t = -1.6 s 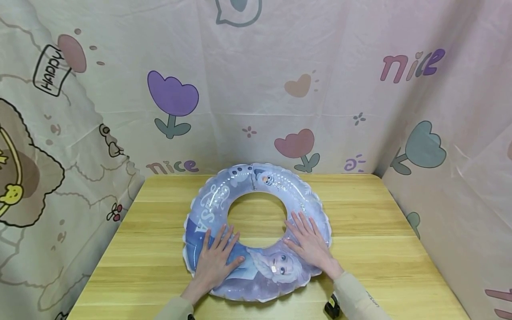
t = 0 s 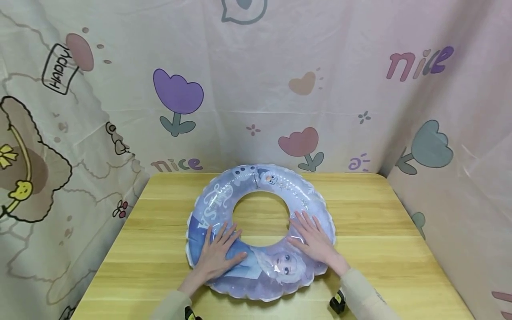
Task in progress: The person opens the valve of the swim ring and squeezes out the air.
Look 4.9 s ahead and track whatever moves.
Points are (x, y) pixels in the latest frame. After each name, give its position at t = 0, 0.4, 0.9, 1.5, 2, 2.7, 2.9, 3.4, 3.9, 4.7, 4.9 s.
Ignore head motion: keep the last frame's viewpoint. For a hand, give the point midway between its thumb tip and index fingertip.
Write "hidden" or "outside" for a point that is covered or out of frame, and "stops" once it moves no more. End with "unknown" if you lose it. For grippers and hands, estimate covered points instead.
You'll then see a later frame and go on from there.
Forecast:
left hand: (238, 244) (221, 216) unknown

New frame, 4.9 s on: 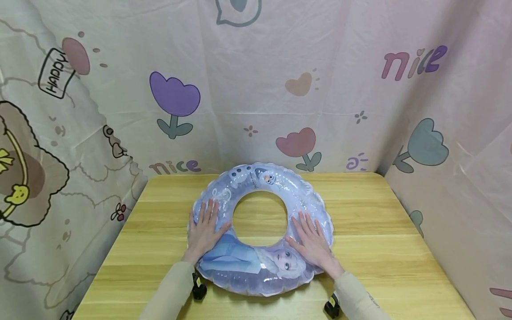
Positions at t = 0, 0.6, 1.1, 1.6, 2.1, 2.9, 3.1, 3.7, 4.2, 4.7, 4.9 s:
left hand: (217, 215) (217, 215) (225, 222) (241, 251) unknown
right hand: (286, 230) (286, 229) (282, 233) (273, 251) (272, 251) unknown

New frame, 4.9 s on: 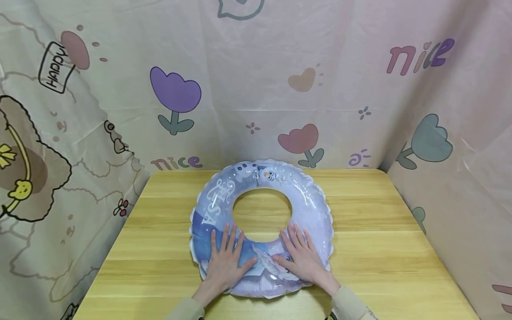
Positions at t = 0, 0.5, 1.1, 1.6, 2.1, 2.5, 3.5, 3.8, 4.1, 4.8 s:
left hand: (244, 248) (243, 248) (241, 245) (223, 218) (225, 218) (225, 219) (225, 218) (226, 218) (226, 219) (228, 223)
right hand: (274, 246) (274, 247) (274, 246) (261, 250) (262, 250) (262, 251) (263, 251) (263, 250) (264, 249) (270, 244)

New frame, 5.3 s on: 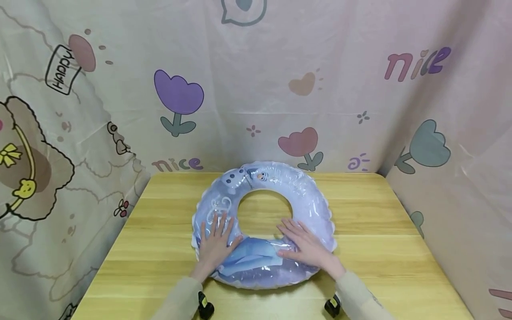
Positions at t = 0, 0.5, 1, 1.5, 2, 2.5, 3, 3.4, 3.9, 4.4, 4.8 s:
left hand: (231, 229) (231, 220) (229, 209) (230, 209) unknown
right hand: (273, 241) (254, 257) (259, 262) (258, 258) unknown

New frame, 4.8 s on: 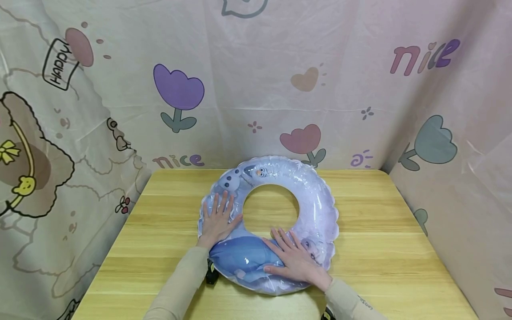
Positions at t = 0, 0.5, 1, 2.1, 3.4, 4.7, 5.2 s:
right hand: (259, 256) (259, 254) (268, 240) (293, 216) stops

